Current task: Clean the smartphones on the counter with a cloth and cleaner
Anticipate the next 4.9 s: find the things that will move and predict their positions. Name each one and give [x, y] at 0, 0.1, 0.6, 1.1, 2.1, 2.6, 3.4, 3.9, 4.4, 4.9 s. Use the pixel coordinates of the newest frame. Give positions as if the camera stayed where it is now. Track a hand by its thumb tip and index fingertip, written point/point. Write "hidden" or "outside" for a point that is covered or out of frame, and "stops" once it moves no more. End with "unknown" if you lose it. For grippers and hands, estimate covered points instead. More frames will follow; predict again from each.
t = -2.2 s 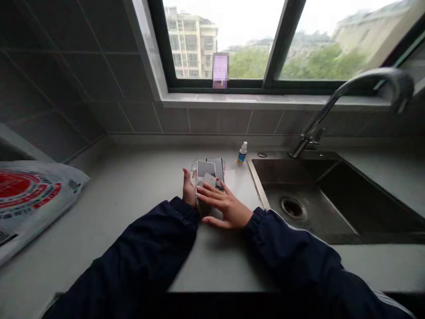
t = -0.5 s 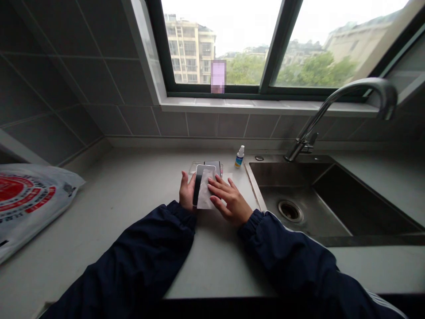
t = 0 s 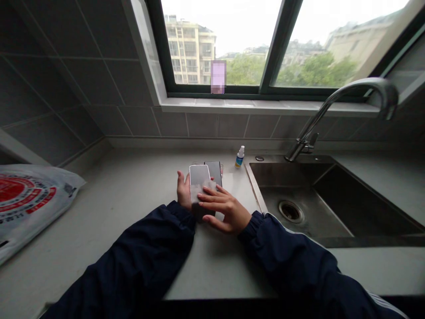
pale pink smartphone: [201, 187] [200, 187] [205, 185] [202, 186] [210, 197] [203, 184] [211, 197] [207, 193] [207, 187] [206, 187]
white cleaning cloth: [207, 192] [206, 192] [206, 194] [204, 192] [212, 179] [201, 193] [212, 179] [208, 185] [205, 193] [205, 197]
left hand: [180, 170]/[202, 169] [179, 170]/[203, 169] [187, 168]/[206, 169] [184, 170]/[205, 169] [197, 174]/[215, 171] [180, 172]/[205, 169] [198, 174]/[214, 168] [197, 172]/[214, 168] [187, 170]/[212, 170] [186, 171]/[211, 171]
right hand: [205, 219]/[196, 207] [204, 219]/[197, 209] [204, 216]/[202, 217] [204, 215]/[204, 214] [207, 203]/[207, 176] [201, 222]/[193, 205] [209, 200]/[211, 174] [212, 198]/[206, 184] [204, 219]/[196, 208] [204, 217]/[196, 207]

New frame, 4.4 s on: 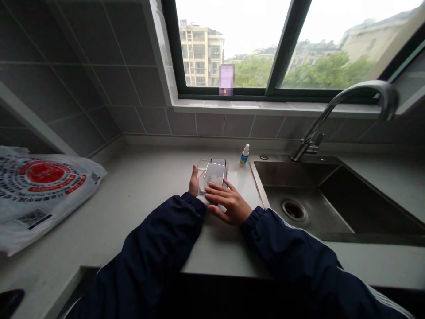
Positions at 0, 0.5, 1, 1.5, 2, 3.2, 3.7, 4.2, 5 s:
pale pink smartphone: [213, 181] [213, 181] [211, 180] [221, 194] [215, 185] [219, 181] [213, 172] [216, 178] [217, 180]
white cleaning cloth: [211, 185] [211, 189] [213, 184] [221, 174] [216, 177] [219, 172] [215, 175] [210, 179] [211, 179]
left hand: [196, 165]/[219, 166] [195, 166]/[218, 167] [192, 167]/[215, 168] [212, 172]/[227, 169] [198, 168]/[217, 165] [214, 173]/[219, 164] [206, 166]/[218, 167] [210, 171]/[222, 166] [206, 170]/[223, 170]
right hand: [210, 207]/[203, 198] [211, 207]/[203, 198] [207, 202]/[201, 192] [225, 179]/[222, 165] [215, 192]/[210, 178] [219, 186]/[217, 172] [220, 189]/[215, 180] [214, 196]/[210, 177] [214, 198]/[210, 177]

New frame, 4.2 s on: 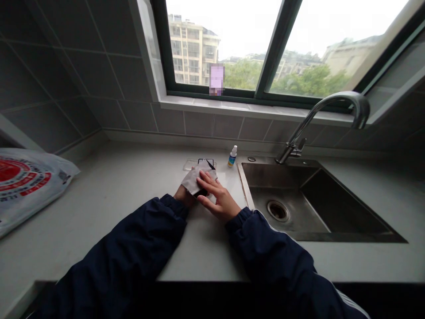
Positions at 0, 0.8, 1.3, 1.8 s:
pale pink smartphone: [203, 179] [203, 181] [201, 181] [206, 192]
white cleaning cloth: [195, 180] [196, 180] [194, 181] [209, 169]
right hand: [199, 198]/[196, 178] [198, 200]/[195, 177] [195, 199]/[193, 178] [207, 184]/[211, 166]

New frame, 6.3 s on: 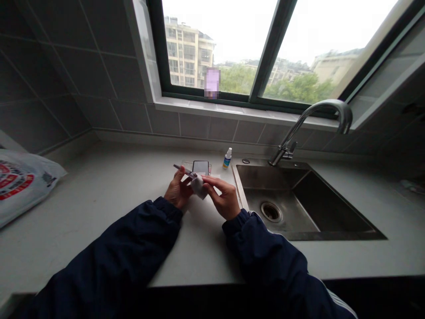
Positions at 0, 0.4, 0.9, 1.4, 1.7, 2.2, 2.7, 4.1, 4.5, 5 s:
pale pink smartphone: hidden [190, 174] [190, 173] [190, 173] [190, 174] [206, 190] [205, 198] [206, 184] stops
white cleaning cloth: [199, 186] [205, 186] [204, 188] [208, 189] [204, 189] [208, 173] [213, 181] [217, 174] stops
right hand: [205, 185]/[200, 178] [209, 180]/[202, 173] [209, 181]/[201, 176] [212, 181]/[201, 178] [212, 180]/[202, 177] [207, 185]/[207, 166] [219, 173]/[218, 170] [220, 174]/[220, 176] [221, 174]/[220, 171] [223, 171]/[222, 172]

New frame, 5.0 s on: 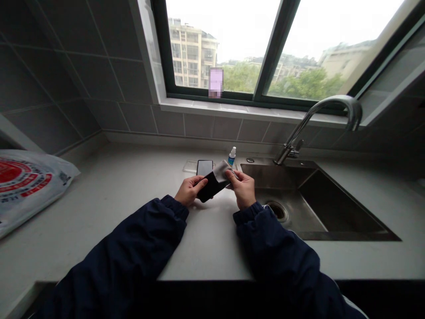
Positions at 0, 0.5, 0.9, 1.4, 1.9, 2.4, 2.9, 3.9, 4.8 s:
pale pink smartphone: [212, 184] [214, 186] [215, 183] [203, 184] [201, 184] [202, 191] [198, 181] [195, 180] [174, 168]
white cleaning cloth: [222, 172] [223, 171] [223, 171] [201, 180] [201, 180] [205, 175] [193, 191] [193, 191] [203, 197]
left hand: [210, 180]/[210, 182] [216, 190]/[214, 174] [219, 199]/[214, 173] [196, 172]/[214, 175] [189, 169]/[213, 172] [194, 171]/[216, 174] [179, 168]/[209, 174] [175, 168]/[205, 172] [178, 165]/[175, 163]
right hand: [227, 170]/[227, 171] [229, 168]/[225, 169] [230, 169]/[228, 170] [207, 190]/[202, 177] [196, 204]/[197, 178] [198, 201]/[201, 174] [190, 217]/[185, 189] [197, 204]/[187, 194] [203, 197]/[198, 192]

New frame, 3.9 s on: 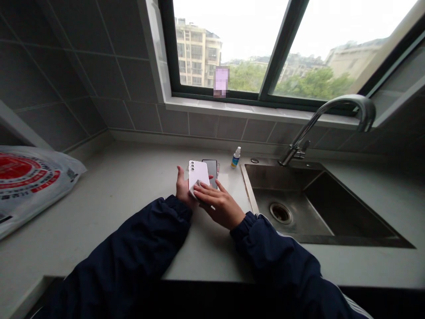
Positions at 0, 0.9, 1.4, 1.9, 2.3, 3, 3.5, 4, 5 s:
pale pink smartphone: [199, 180] [179, 167] [185, 172] [191, 172] stops
white cleaning cloth: [197, 191] [208, 197] [206, 199] [208, 198] [214, 192] stops
left hand: [180, 167]/[209, 172] [183, 165]/[180, 162] [188, 168]/[181, 163] [191, 168]/[188, 163] [191, 169]/[186, 163] [207, 179]/[205, 172] [207, 181]/[205, 174] [212, 186]/[210, 175] [210, 175]/[206, 165]
right hand: [202, 204]/[191, 194] [208, 197]/[202, 192] [207, 198]/[201, 193] [210, 195]/[204, 191] [214, 188]/[212, 187] [218, 182]/[216, 182] [218, 183]/[215, 179] stops

